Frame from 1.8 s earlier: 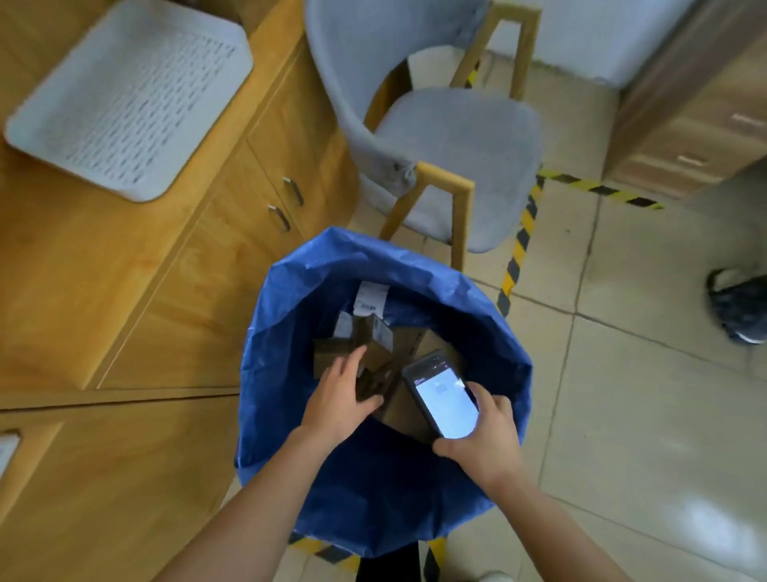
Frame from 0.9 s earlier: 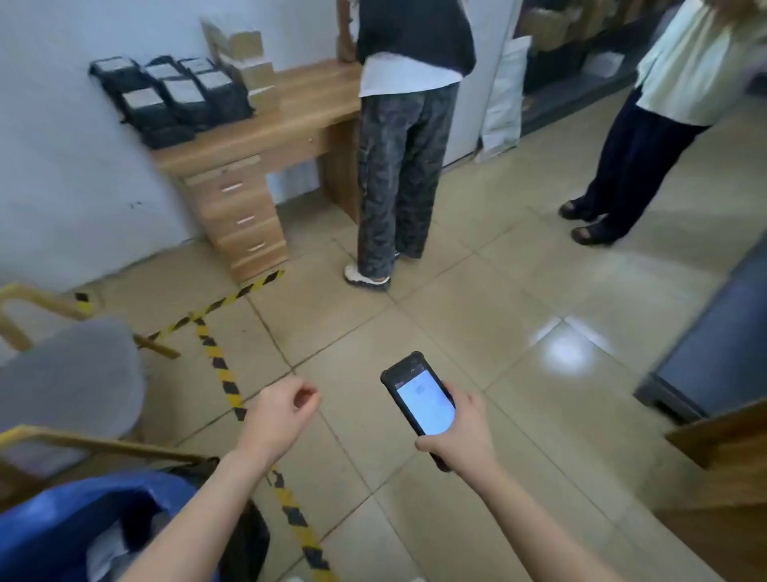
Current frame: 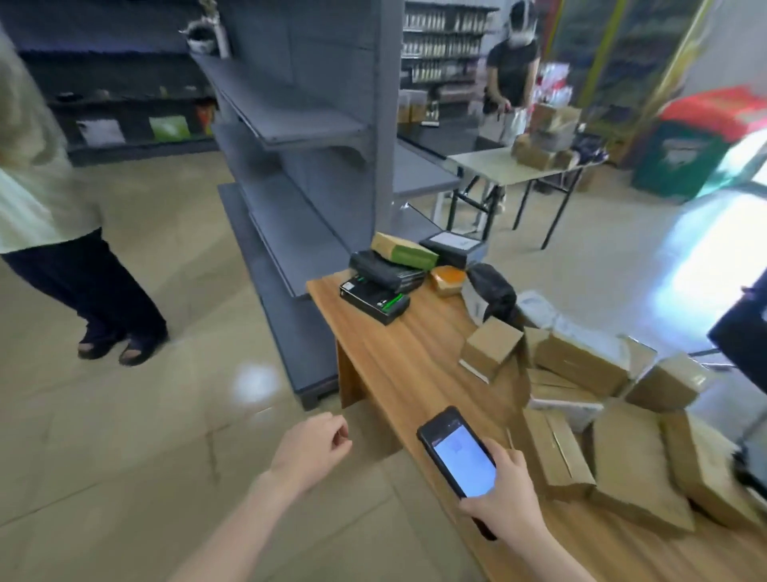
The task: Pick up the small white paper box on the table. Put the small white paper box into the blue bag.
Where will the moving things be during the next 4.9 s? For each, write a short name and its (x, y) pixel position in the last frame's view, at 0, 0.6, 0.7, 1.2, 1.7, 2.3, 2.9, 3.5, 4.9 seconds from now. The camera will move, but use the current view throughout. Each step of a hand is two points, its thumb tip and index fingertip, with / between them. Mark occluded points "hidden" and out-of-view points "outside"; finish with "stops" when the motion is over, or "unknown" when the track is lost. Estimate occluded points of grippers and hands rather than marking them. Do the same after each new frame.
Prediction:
black handheld scanner phone: (460, 458) (531, 395) (534, 390) (532, 382) (498, 359) (494, 364) (483, 350) (474, 331) hidden
small box with white label face: (490, 348) (490, 348) (490, 348) (496, 343) (455, 333) (452, 340) (441, 325) (440, 324) hidden
left hand: (350, 435)/(346, 436) (478, 370)/(475, 339) (488, 365)/(486, 335) (501, 365)/(494, 333) (438, 323)/(446, 312) (441, 336)/(444, 318) (430, 345)/(419, 306) (415, 329)/(434, 294) outside
right hand: (454, 499)/(481, 436) (518, 422)/(555, 386) (520, 413)/(560, 382) (512, 397)/(558, 380) (486, 378)/(522, 354) (483, 385)/(517, 358) (479, 374)/(501, 335) (483, 347)/(489, 305) unknown

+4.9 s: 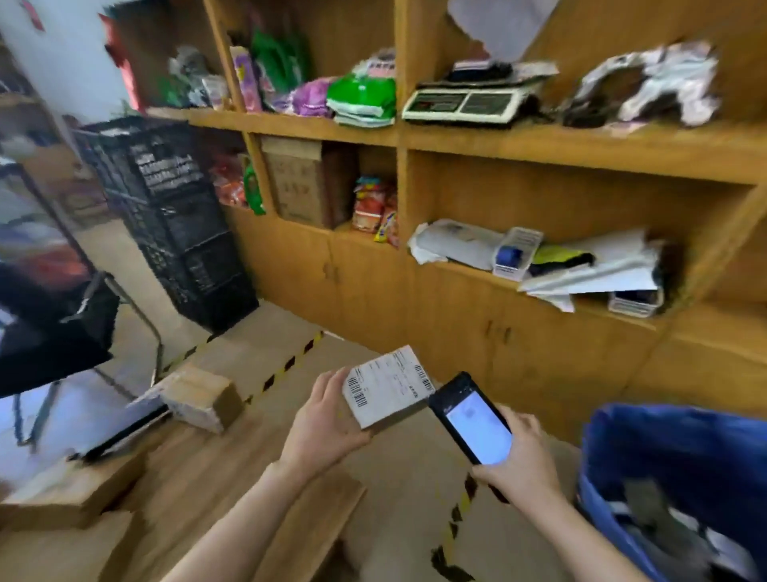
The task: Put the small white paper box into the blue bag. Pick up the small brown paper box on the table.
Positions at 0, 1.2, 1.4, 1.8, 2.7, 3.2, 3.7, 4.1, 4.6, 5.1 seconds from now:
black handheld scanner phone: (473, 424) outside outside (744, 544) (670, 424) (443, 356) (271, 376) (240, 377) (268, 359) (263, 363)
small box with white label face: (387, 388) (686, 423) (703, 449) (694, 494) hidden hidden hidden hidden hidden hidden
small taped brown box with label: (199, 398) (199, 398) (199, 398) (199, 398) (199, 398) (199, 398) (199, 398) (199, 398) (207, 393) (216, 394)
left hand: (378, 429)/(346, 362) (673, 439)/(662, 400) (698, 465)/(679, 428) (686, 512)/(674, 475) (607, 405)/(596, 386) (387, 360)/(376, 345) (200, 431)/(174, 423) (192, 421)/(154, 433) (216, 375)/(166, 404) (224, 392)/(181, 394)
right hand: (473, 470)/(492, 406) (766, 504)/outside outside (726, 545)/outside (659, 438)/(687, 421) (445, 382)/(451, 343) (286, 393)/(271, 358) (254, 395)/(241, 360) (273, 380)/(272, 344) (270, 383)/(270, 348)

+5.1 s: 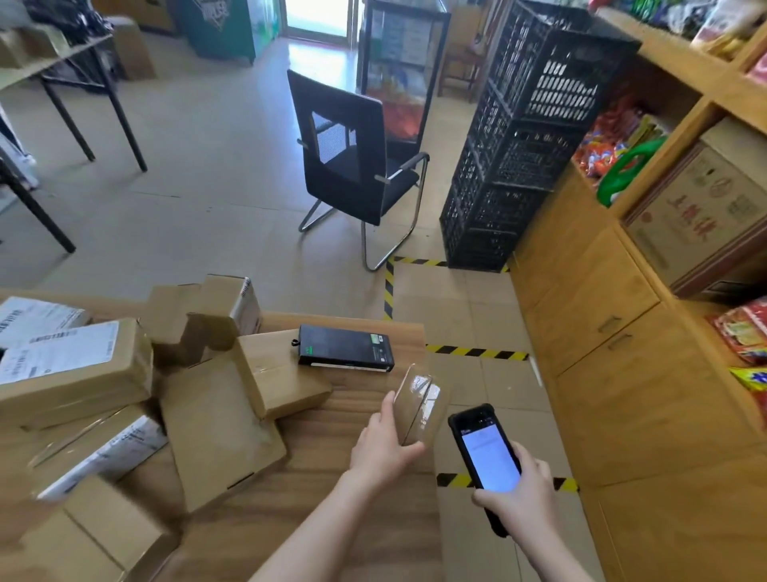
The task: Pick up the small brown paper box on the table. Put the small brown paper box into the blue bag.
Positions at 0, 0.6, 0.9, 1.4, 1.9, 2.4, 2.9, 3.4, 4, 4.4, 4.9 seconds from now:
black handheld scanner phone: (487, 454) (461, 456) (443, 465) (413, 462) (472, 470) (473, 490) (492, 515) outside outside hidden hidden
small taped brown box with label: (415, 406) (393, 426) (375, 447) (341, 453) (383, 446) (367, 472) (370, 471) (404, 480) outside outside outside
left hand: (426, 442)/(392, 386) (402, 461)/(371, 411) (386, 470)/(353, 432) (356, 477)/(318, 426) (380, 494)/(361, 416) (351, 503)/(348, 433) (345, 492)/(366, 426) (381, 518)/(398, 440) outside outside outside
right hand: (474, 493)/(509, 441) (453, 499)/(473, 441) (440, 508)/(460, 446) (413, 506)/(433, 440) (475, 524)/(486, 448) (495, 542)/(477, 452) (514, 566)/(498, 470) outside outside unknown

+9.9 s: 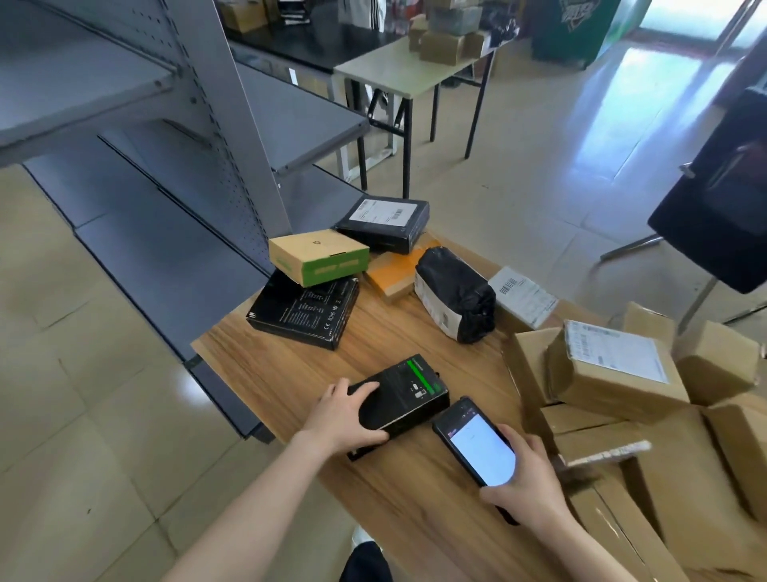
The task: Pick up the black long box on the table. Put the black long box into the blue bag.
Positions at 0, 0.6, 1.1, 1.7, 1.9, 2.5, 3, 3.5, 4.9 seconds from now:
black handheld scanner phone: (478, 445) (449, 410) (449, 406) (428, 404) (424, 395) (469, 418) (606, 403) outside hidden
long black box with green stripe: (393, 402) (375, 361) (382, 384) (364, 383) (366, 388) (387, 391) (500, 304) outside hidden
left hand: (386, 432)/(375, 379) (360, 377)/(358, 338) (381, 406)/(350, 358) (341, 428)/(321, 359) (335, 418)/(336, 344) (357, 428)/(355, 350) (465, 360)/(451, 282) outside unknown
right hand: (474, 493)/(499, 423) (443, 449)/(468, 389) (442, 445)/(466, 386) (440, 437)/(437, 365) (437, 420)/(430, 351) (472, 458)/(484, 376) (580, 454)/(646, 391) outside unknown

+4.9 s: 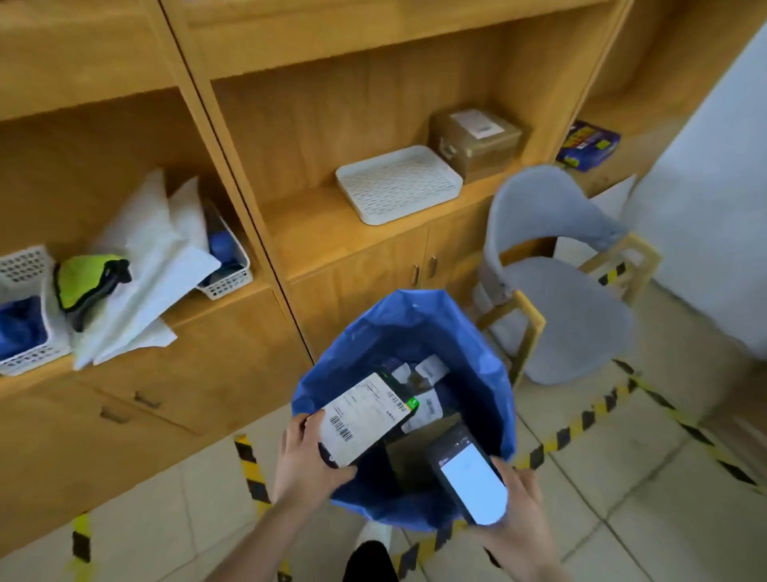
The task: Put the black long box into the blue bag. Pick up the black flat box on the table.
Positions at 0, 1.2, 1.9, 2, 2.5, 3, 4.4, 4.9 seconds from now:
black handheld scanner phone: (470, 479) (452, 392) outside hidden hidden hidden hidden hidden
left hand: (356, 468)/(327, 409) (403, 367)/(398, 343) outside outside unknown
right hand: (462, 523)/(479, 462) (440, 417)/(472, 386) outside unknown

